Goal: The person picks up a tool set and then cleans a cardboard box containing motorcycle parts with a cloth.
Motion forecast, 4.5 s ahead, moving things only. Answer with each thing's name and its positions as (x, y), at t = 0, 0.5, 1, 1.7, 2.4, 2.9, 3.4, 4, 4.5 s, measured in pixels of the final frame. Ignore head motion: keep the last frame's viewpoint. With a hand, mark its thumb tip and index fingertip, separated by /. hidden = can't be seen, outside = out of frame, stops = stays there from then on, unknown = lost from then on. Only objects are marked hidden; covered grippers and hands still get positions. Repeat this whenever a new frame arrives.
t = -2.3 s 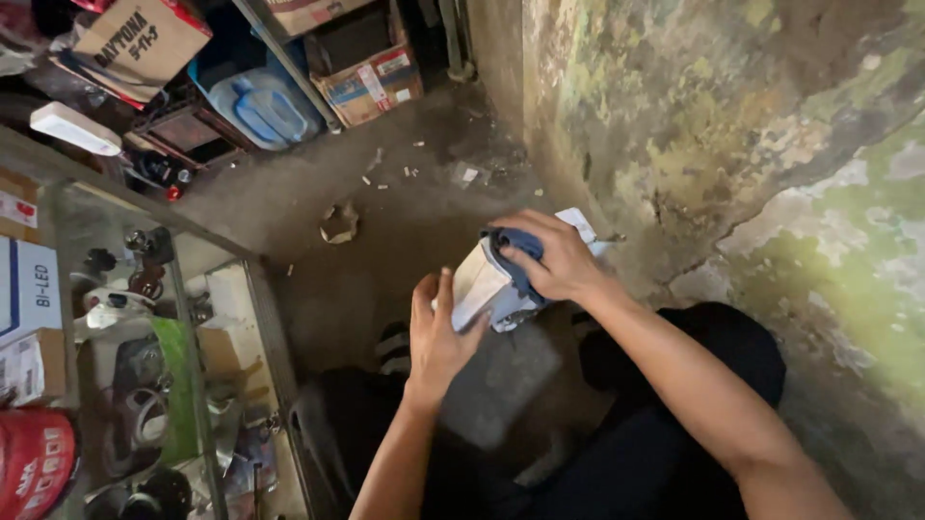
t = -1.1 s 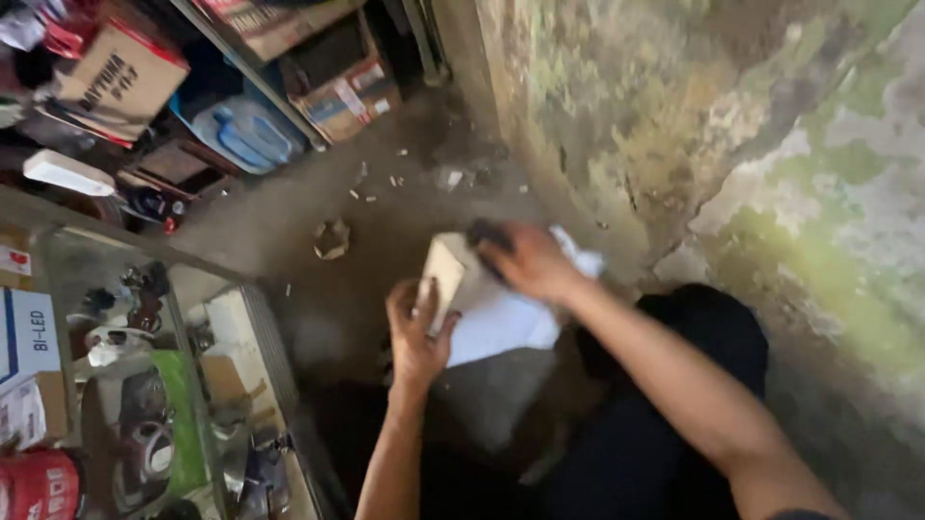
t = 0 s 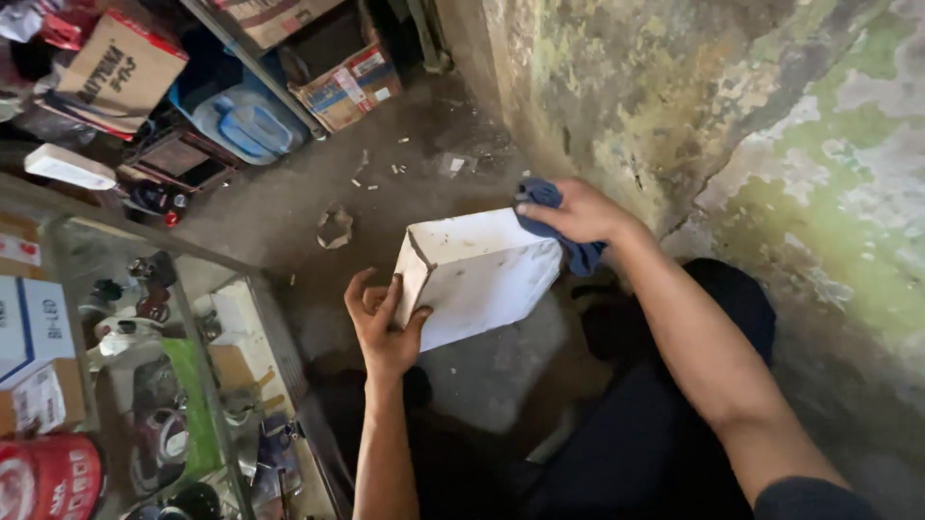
white cardboard box: (477, 279) (494, 282) (490, 272) (567, 250) (492, 194) (457, 189) (443, 183) (470, 191) (454, 194)
dark blue cloth: (561, 228) (576, 197) (535, 203) (491, 229) (496, 235) (528, 225) (478, 281) (547, 150) (558, 197)
left hand: (429, 309)/(399, 279) (463, 313)/(438, 279) (454, 285)/(422, 253) (493, 290)/(453, 250) (437, 272)/(402, 254) (424, 278)/(414, 262) (438, 269)/(473, 267) (456, 271)/(461, 261) (423, 273)/(452, 258)
right hand: (529, 200)/(529, 202) (577, 160)/(564, 170) (531, 190)/(536, 176) (469, 279)/(444, 236) (483, 268)/(460, 227) (509, 234)/(521, 210) (468, 295)/(495, 253) (540, 137)/(568, 94) (564, 170)/(567, 166)

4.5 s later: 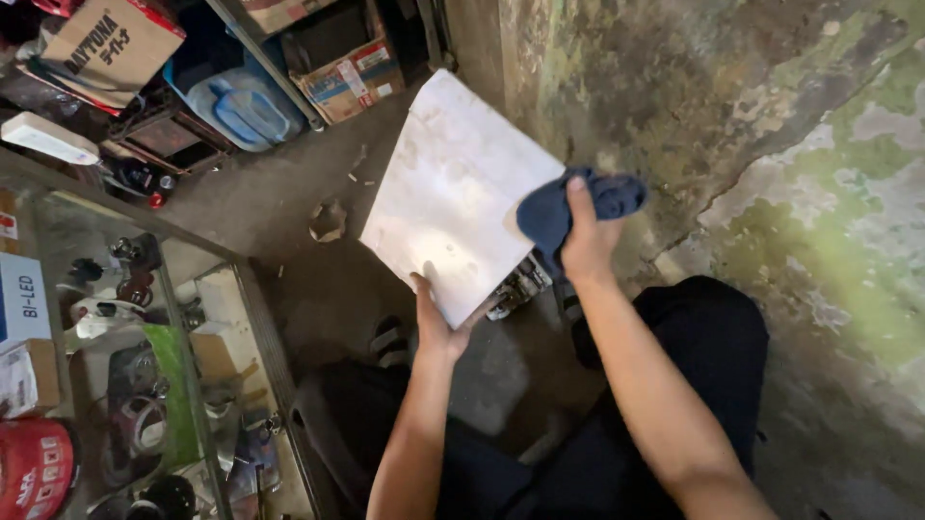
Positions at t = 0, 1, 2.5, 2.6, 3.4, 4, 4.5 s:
white cardboard box: (460, 198) (429, 224) (454, 265) (458, 264) (444, 248) (425, 229) (467, 240)
dark blue cloth: (567, 209) (534, 216) (516, 160) (530, 156) (585, 216) (491, 230) (529, 217)
left hand: (422, 273)/(450, 262) (386, 276)/(379, 269) (401, 296)/(404, 284) (402, 296)/(406, 285) (381, 289)/(405, 267) (382, 283)/(396, 266) (435, 295)/(466, 291)
right hand: (576, 184)/(578, 180) (525, 225)/(541, 160) (511, 153)/(492, 150) (518, 149)/(501, 168) (625, 192)/(590, 180) (503, 272)/(481, 233) (519, 259)/(518, 214)

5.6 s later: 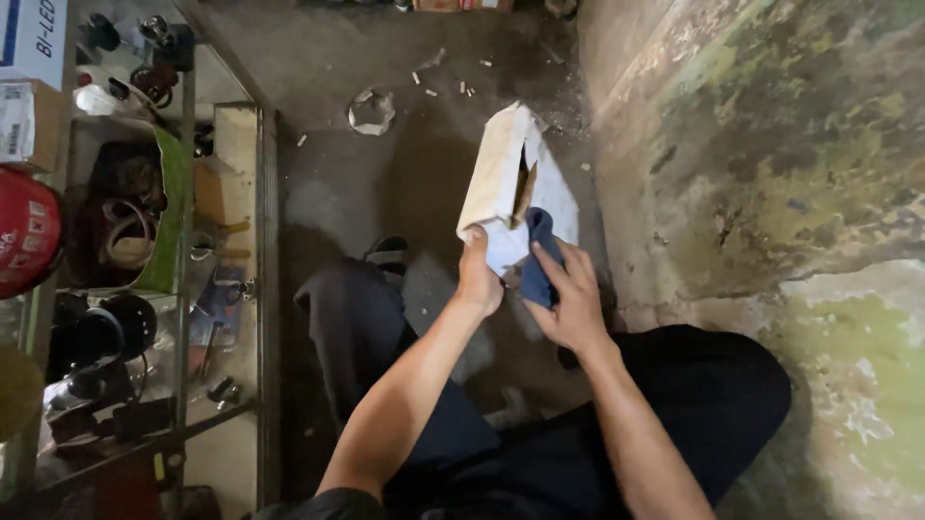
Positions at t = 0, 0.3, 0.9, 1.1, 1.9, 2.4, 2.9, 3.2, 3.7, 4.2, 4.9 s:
white cardboard box: (516, 188) (541, 172) (575, 199) (548, 229) (546, 243) (525, 222) (543, 200) (534, 211) (562, 238) (549, 210) (566, 199)
dark blue cloth: (539, 257) (534, 240) (540, 227) (580, 217) (583, 252) (584, 249) (559, 245) (619, 213) (670, 176) (632, 247) (576, 286)
left hand: (482, 228)/(489, 208) (441, 215)/(493, 199) (516, 235)/(484, 194) (524, 243)/(502, 203) (510, 239)/(483, 196) (488, 213)/(452, 181) (482, 203)/(447, 171) (484, 209)/(453, 172) (521, 233)/(494, 182) (496, 216)/(463, 181) (500, 204)/(467, 174)
right hand: (526, 292)/(550, 238) (525, 277)/(520, 239) (542, 269)/(531, 220) (564, 253)/(561, 205) (572, 283)/(585, 238) (570, 257)/(591, 228) (556, 282)/(551, 245) (604, 229)/(632, 203) (674, 182)/(673, 176) (611, 255)/(635, 238) (568, 326)/(569, 290)

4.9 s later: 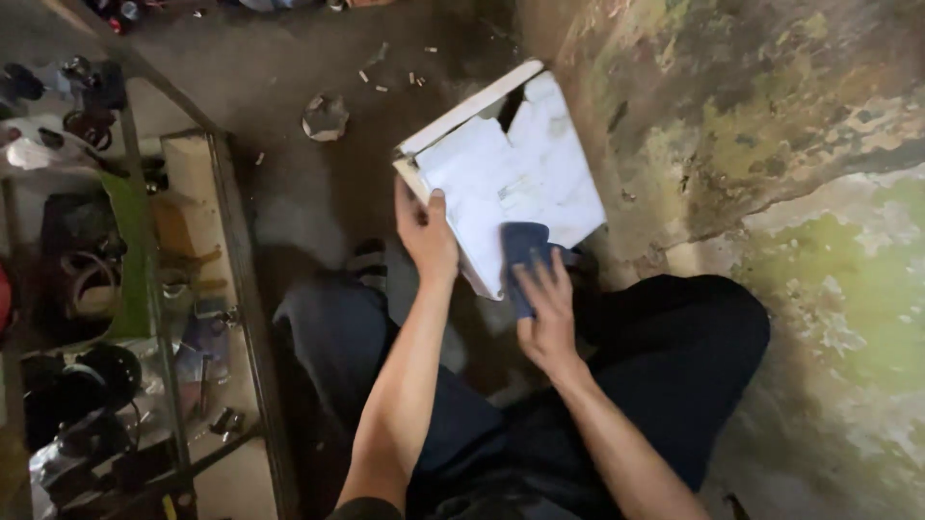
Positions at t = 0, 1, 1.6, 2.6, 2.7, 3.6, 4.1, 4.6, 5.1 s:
white cardboard box: (503, 176) (535, 189) (531, 183) (507, 183) (498, 191) (492, 215) (503, 239) (520, 279) (523, 266)
dark blue cloth: (526, 260) (497, 193) (494, 216) (573, 181) (562, 203) (534, 220) (529, 207) (528, 196) (542, 192)
left hand: (439, 194)/(400, 171) (458, 222)/(453, 202) (485, 227)/(460, 190) (487, 242)/(458, 187) (486, 238)/(459, 183) (495, 248)/(481, 191) (502, 254)/(484, 196) (506, 289)/(503, 215) (506, 283)/(503, 213)
right hand: (527, 301)/(519, 266) (494, 220)/(488, 182) (492, 231)/(486, 198) (563, 183)/(571, 154) (552, 211)/(574, 173) (527, 229)/(526, 203) (531, 213)/(521, 189) (530, 204)/(530, 177) (531, 205)/(537, 178)

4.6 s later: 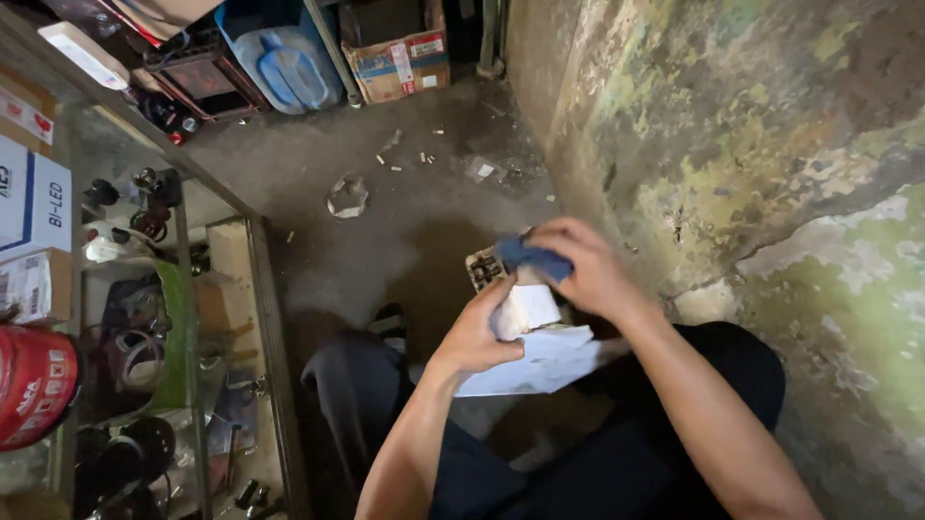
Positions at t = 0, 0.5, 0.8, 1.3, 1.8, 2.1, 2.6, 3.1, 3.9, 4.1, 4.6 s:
white cardboard box: (532, 335) (533, 323) (527, 319) (516, 328) (515, 341) (528, 351) (559, 362) (546, 369) (539, 366) (541, 350) (549, 349)
dark blue cloth: (532, 259) (545, 255) (547, 255) (555, 278) (550, 292) (561, 302) (548, 310) (541, 298) (530, 288) (556, 280) (536, 271)
left hand: (519, 346)/(511, 276) (518, 340)/(511, 275) (521, 339)/(513, 274) (508, 336)/(498, 270) (499, 338)/(496, 269) (502, 337)/(507, 274) (497, 331)/(517, 275) (498, 347)/(517, 331) (514, 346)/(512, 332) (502, 325)/(518, 285) (507, 340)/(517, 272)
right hand: (534, 265)/(532, 243) (536, 267)/(539, 242) (544, 269)/(544, 247) (547, 269)/(539, 251) (535, 284)/(531, 267) (537, 276)/(528, 260) (544, 327)/(526, 306) (533, 306)/(527, 288) (544, 298)/(518, 272) (566, 290)/(553, 257) (553, 287)/(541, 254)

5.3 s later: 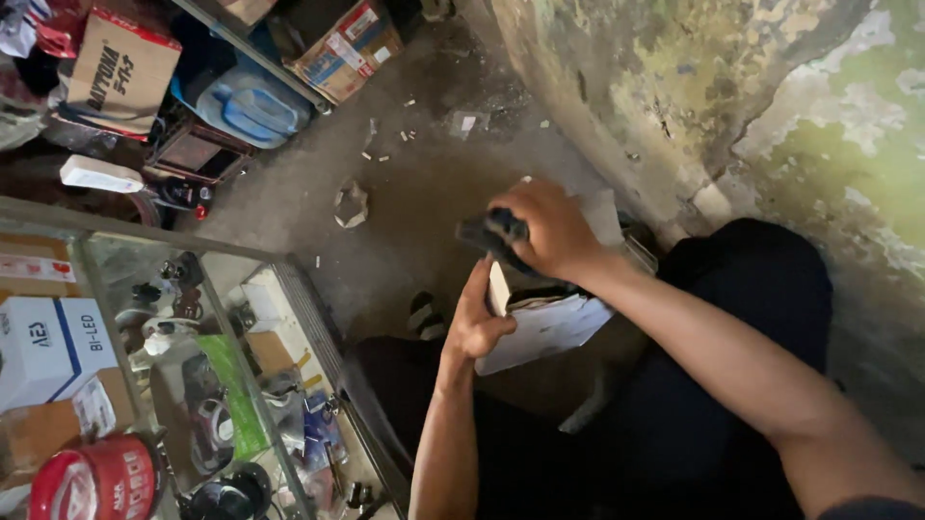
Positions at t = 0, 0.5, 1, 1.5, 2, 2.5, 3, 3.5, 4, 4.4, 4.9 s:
white cardboard box: (546, 306) (545, 306) (536, 294) (510, 277) (531, 295) (516, 279) (486, 283) (466, 273) (450, 271) (467, 270) (481, 266)
dark blue cloth: (497, 235) (505, 230) (543, 189) (599, 160) (529, 215) (587, 179) (550, 226) (558, 236) (547, 222) (525, 233) (554, 185)
left hand: (513, 325)/(502, 255) (518, 330)/(510, 262) (484, 342)/(473, 265) (481, 313)/(447, 238) (507, 324)/(489, 256) (478, 323)/(450, 259) (467, 318)/(434, 254) (446, 327)/(414, 276) (450, 316)/(413, 271) (465, 320)/(430, 272) (466, 323)/(433, 280)
right hand: (511, 234)/(498, 204) (496, 236)/(504, 206) (534, 182)/(547, 164) (619, 112)/(613, 103) (511, 216)/(536, 176) (583, 153)/(601, 112) (537, 230)/(532, 207) (553, 253)/(547, 209) (545, 223)/(553, 194) (524, 239)/(537, 193) (571, 190)/(574, 159)

